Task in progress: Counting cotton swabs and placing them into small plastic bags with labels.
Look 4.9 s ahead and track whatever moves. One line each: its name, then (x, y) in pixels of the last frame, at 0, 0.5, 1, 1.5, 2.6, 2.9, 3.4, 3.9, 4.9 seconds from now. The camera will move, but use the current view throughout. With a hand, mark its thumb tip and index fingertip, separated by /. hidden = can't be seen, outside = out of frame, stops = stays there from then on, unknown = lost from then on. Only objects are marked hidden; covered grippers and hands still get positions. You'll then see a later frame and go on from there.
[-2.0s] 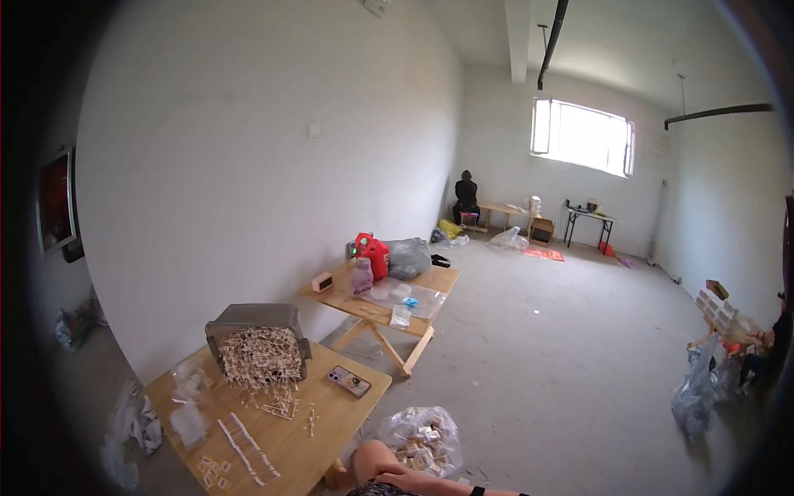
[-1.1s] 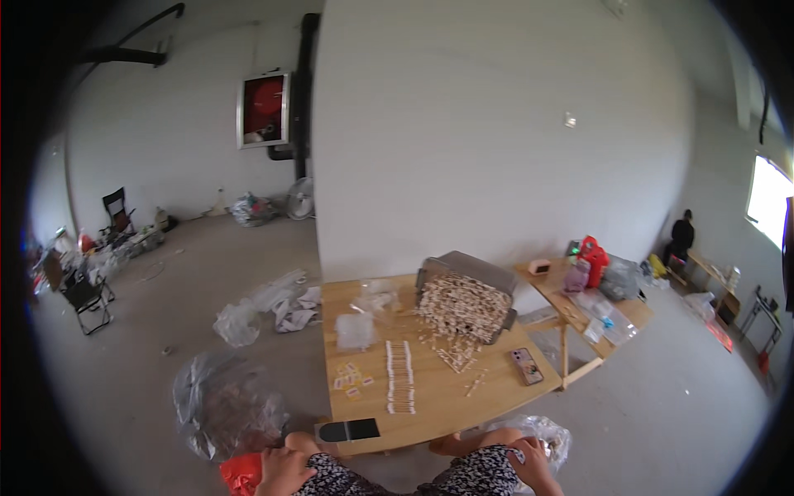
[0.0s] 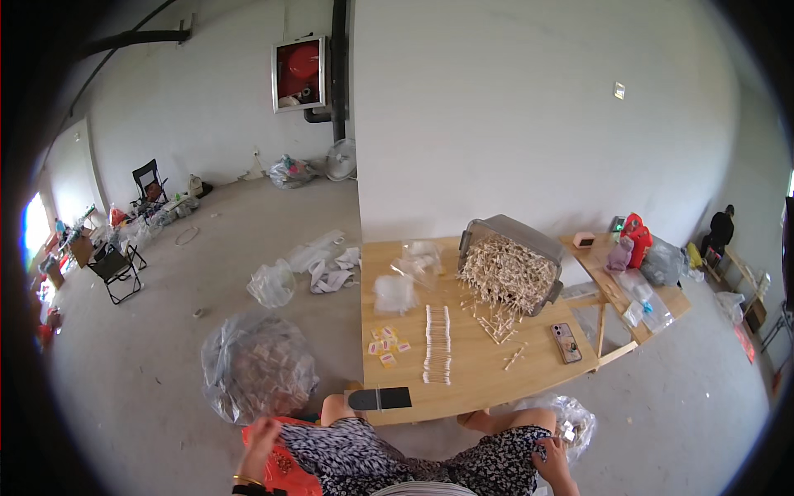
left hand: (276, 423)/(276, 425) (308, 433)/(295, 420) (328, 452)/(319, 438) (329, 462)/(321, 450) (424, 408)/(416, 387) (423, 404)/(415, 386) (434, 398)/(420, 372) unknown
right hand: (533, 456)/(539, 444) (534, 452)/(538, 441) (511, 460)/(495, 463) outside (447, 378)/(438, 366) (447, 370)/(438, 361) (445, 372)/(437, 365) (448, 372)/(439, 364) (445, 392)/(450, 369)

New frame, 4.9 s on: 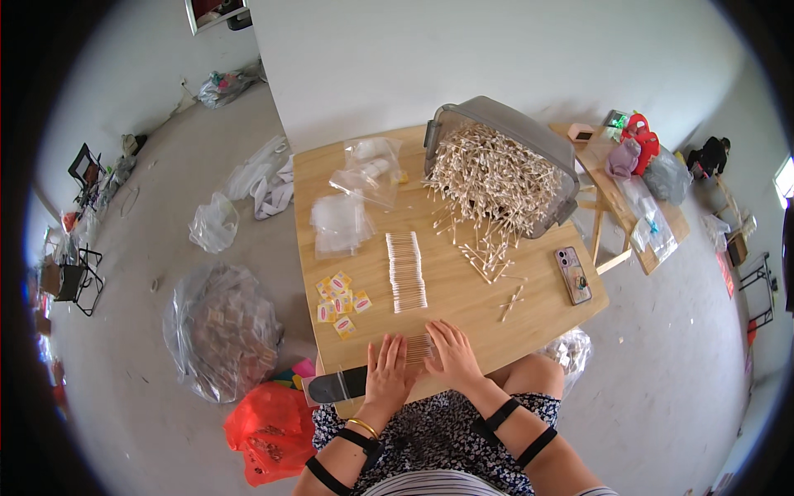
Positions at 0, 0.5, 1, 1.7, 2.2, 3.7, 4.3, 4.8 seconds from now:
small yellow label: (344, 326) (344, 326) (344, 326) (344, 326) (344, 326) (344, 326) (334, 337) (384, 351)
left hand: (418, 372)/(401, 339) (421, 367)/(388, 334) (419, 365)/(402, 336) (422, 349)/(406, 319) (421, 364)/(390, 331) (419, 364)/(401, 334) (335, 341)/(320, 337) (376, 349)/(374, 344)
right hand: (428, 357)/(430, 325) (408, 368)/(420, 332) (407, 367)/(419, 330) (402, 369)/(417, 331) (410, 366)/(424, 331) (409, 367)/(424, 330) unknown

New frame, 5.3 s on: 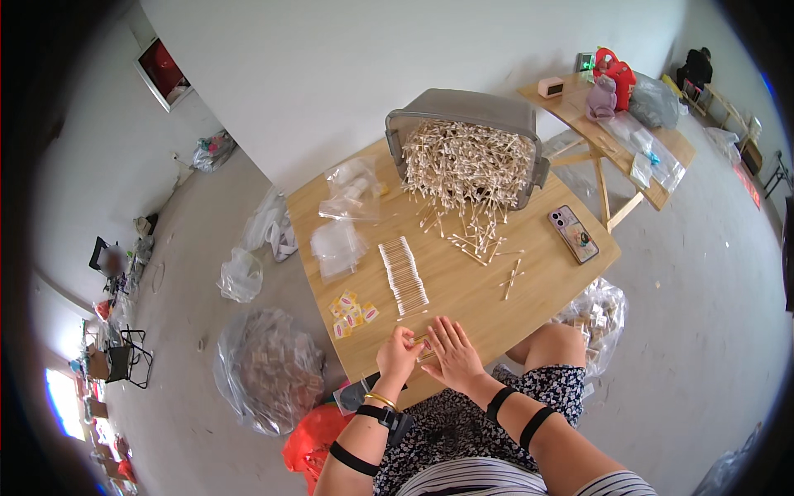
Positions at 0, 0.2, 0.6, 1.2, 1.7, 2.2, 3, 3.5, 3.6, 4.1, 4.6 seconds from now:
small yellow label: (419, 343) (419, 342) (423, 345) (377, 384) (369, 389) (359, 391) stops
small clear plastic bag: (349, 397) (349, 397) (362, 391) (365, 390) (358, 394) (361, 390) (345, 400) (354, 396) stops
bunch of cotton swabs: hidden (423, 348) (421, 347) (381, 385) (375, 388) (367, 388) (362, 394) (359, 398) hidden hidden hidden
bunch of cotton swabs: hidden hidden (410, 300) (410, 300) (410, 300) (410, 300) (407, 298) (407, 309) (411, 316) (417, 321) (408, 325)
left hand: (424, 344)/(411, 337) (423, 343)/(411, 336) (370, 377)/(363, 381) (375, 388)/(369, 391) (357, 388)/(336, 382) (373, 388)/(352, 383) (386, 376)/(372, 362) (430, 334)/(407, 306) (432, 331)/(410, 303) (435, 338)/(407, 311) (426, 338)/(393, 314)

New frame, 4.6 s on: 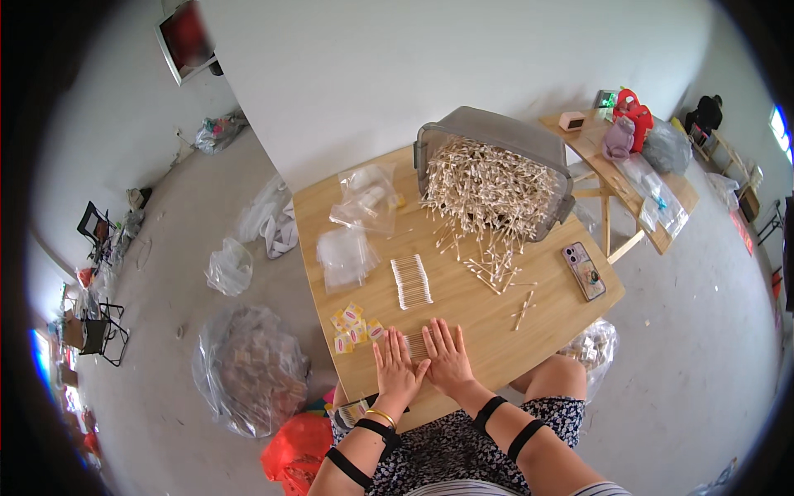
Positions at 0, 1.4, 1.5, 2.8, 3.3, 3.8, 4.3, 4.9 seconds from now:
bunch of cotton swabs: (417, 346) (370, 407) (370, 408) hidden hidden hidden hidden hidden
bunch of cotton swabs: hidden (419, 290) (419, 290) (419, 290) (415, 294) (416, 295) (418, 334) (421, 333)
left hand: (430, 360)/(397, 332) (339, 394)/(348, 404) (339, 394)/(350, 403) (404, 381)/(391, 368) (442, 386)/(425, 360) stops
right hand: (419, 361)/(427, 328) (376, 425)/(377, 387) (377, 422)/(380, 383) (443, 324)/(449, 301) (423, 296)/(418, 283) (426, 293)/(420, 287) (431, 329)/(422, 323) (435, 321)/(422, 315)

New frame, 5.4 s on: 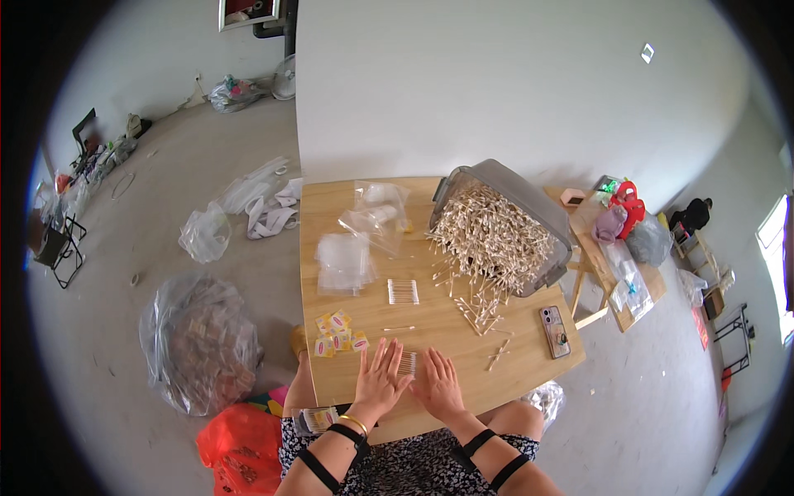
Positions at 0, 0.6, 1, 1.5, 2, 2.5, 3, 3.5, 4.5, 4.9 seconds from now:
small clear plastic bag: (316, 420) (316, 420) (316, 420) (316, 420) (316, 420) (316, 420) (326, 416) (337, 418) (323, 416) (327, 416)
bunch of cotton swabs: (407, 363) (401, 369) (396, 370) (378, 392) (383, 392) (382, 390) (353, 412) (353, 413) (348, 414) (341, 413)
left hand: (413, 378)/(399, 346) (411, 387)/(385, 350) (351, 383)/(320, 354) (381, 417)/(353, 385) (392, 404)/(358, 376) (351, 401)/(318, 373) (303, 394)/(306, 408) (324, 400)/(317, 389) (301, 395)/(308, 406) (303, 395)/(311, 408)
right hand: (413, 384)/(427, 352) (392, 385)/(411, 351) (389, 384)/(405, 351) (379, 405)/(392, 369) (384, 407)/(394, 369) (382, 402)/(390, 369) (361, 422)/(363, 390) (361, 422)/(364, 392) (358, 424)/(359, 393) (342, 430)/(346, 395)

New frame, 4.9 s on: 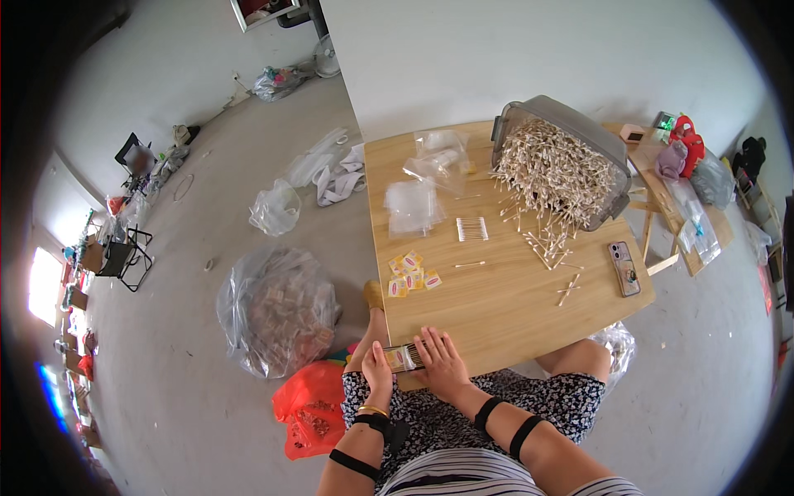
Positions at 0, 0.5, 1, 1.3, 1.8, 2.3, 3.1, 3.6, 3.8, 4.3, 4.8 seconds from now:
small bunch of cotton swabs: (471, 228) (471, 228) (471, 228) (471, 228) (471, 228) (467, 233) (468, 251) (471, 319) (472, 325) (477, 319) (466, 322)
left hand: (374, 341)/(383, 354) (370, 346)/(370, 352) (364, 347)/(363, 350) (446, 344)/(436, 328) (466, 337)/(462, 318) (468, 340)/(464, 321) (468, 339)/(465, 321) (472, 338)/(463, 306) (477, 338)/(465, 305) (488, 344)/(472, 307) (468, 340)/(443, 305)
right hand: (412, 374)/(416, 337) (413, 377)/(422, 336) (422, 368)/(427, 334) (473, 320)/(472, 305) (475, 267)/(474, 263) (474, 234)/(474, 233) (470, 246)/(473, 245) (473, 308)/(476, 306) (477, 313)/(477, 308) (514, 322)/(518, 303) (487, 336)/(500, 304)

